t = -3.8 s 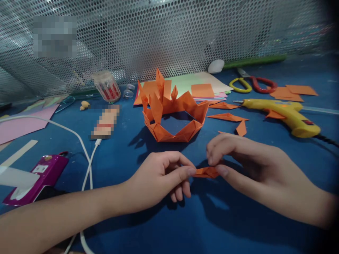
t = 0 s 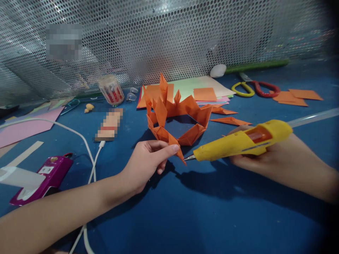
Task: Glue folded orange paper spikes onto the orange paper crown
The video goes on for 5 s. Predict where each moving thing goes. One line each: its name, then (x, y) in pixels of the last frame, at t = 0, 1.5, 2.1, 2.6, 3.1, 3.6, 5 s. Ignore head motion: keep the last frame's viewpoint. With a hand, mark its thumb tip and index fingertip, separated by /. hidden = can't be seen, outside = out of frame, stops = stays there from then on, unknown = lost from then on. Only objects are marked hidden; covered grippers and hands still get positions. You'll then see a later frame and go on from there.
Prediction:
yellow hot glue gun: (246, 140) (250, 145) (248, 144) (246, 145) (247, 144) (248, 147) (255, 149)
left hand: (190, 144)/(171, 162) (189, 144)/(173, 158) (191, 147)/(178, 158) (190, 148)/(180, 158) (190, 151)/(180, 158) (192, 151)/(181, 157) (190, 157)/(178, 161)
right hand: (228, 153)/(228, 151) (229, 153)/(225, 147) (227, 152)/(220, 149) (225, 154)/(221, 151) (226, 155)/(223, 151) (227, 156)/(222, 153) (228, 160)/(221, 148)

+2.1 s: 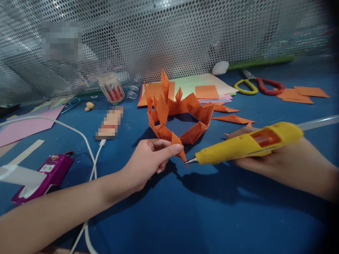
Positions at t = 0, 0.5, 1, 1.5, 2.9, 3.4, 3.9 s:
yellow hot glue gun: (253, 143) (250, 143) (251, 143) (252, 146) (260, 147) stops
left hand: (193, 146)/(179, 157) (192, 147)/(181, 157) (192, 150)/(181, 157) (194, 150)/(183, 156) (191, 156)/(180, 160) stops
right hand: (229, 151)/(223, 147) (228, 153)/(223, 150) (228, 154)/(225, 150) (230, 155)/(225, 152) (231, 159)/(223, 146) unknown

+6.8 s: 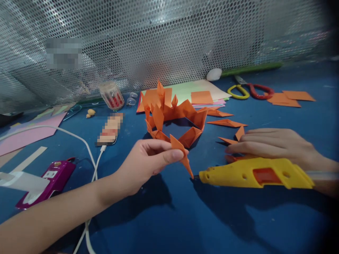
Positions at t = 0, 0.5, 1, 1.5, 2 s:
folded orange paper spike: (181, 154) (175, 123) (171, 130) (173, 135) (173, 136)
left hand: (190, 154)/(185, 158) (177, 123)/(180, 126) (176, 131)/(181, 128) (176, 133)/(180, 137) (177, 135)/(178, 142)

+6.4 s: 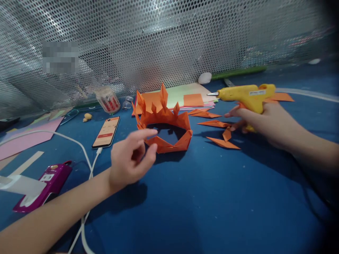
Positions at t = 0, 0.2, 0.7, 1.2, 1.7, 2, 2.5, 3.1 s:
yellow hot glue gun: (248, 97) (244, 99) (244, 98) (239, 105) (242, 105) (261, 108) (255, 122) (243, 143)
folded orange paper spike: (216, 124) (216, 124) (220, 127) (216, 146) (213, 161) (209, 158) (208, 161) (198, 168)
left hand: (152, 143)/(158, 133) (164, 156)/(172, 146) (178, 179)/(175, 185) (198, 218)/(164, 200) (200, 222)/(203, 183) (202, 228)/(201, 169) (199, 222)/(201, 179) (198, 213)/(192, 174)
right hand: (229, 112)/(230, 115) (224, 114)/(224, 115) (225, 114)/(226, 117) (221, 122)/(224, 128) (222, 127)/(227, 129) (245, 127)/(257, 128) (239, 136)/(240, 128) (223, 148)/(225, 143)

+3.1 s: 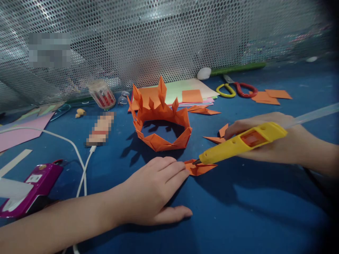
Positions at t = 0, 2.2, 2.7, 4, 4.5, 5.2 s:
yellow hot glue gun: (245, 142) (243, 150) (246, 146) (260, 142) (259, 89) (258, 119)
left hand: (198, 217)/(191, 174) (197, 211)/(188, 180) (194, 209)/(189, 177) (192, 207)/(189, 178) (190, 204)/(188, 180) (186, 193)/(187, 181)
right hand: (224, 147)/(226, 142) (230, 149)/(220, 143) (233, 150)/(223, 143) (239, 145)/(230, 136) (239, 105)/(259, 118) (216, 161)/(222, 164)

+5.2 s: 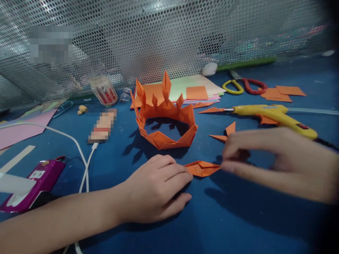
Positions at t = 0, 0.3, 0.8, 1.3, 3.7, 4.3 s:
yellow hot glue gun: (275, 116) (275, 116) (275, 116) (275, 116) (277, 104) (251, 158)
folded orange paper spike: (201, 169) (197, 167) (196, 166) (197, 167) (172, 159) (172, 157)
left hand: (192, 193)/(193, 180) (190, 188)/(193, 179) (190, 189)/(192, 171) (193, 193)/(196, 174) (183, 160)/(168, 162) (176, 154)/(166, 159)
right hand: (224, 161)/(231, 163) (207, 166)/(214, 176) (208, 164)/(217, 175) (205, 166)/(200, 172) (229, 117)/(255, 111) (225, 155)/(224, 152)

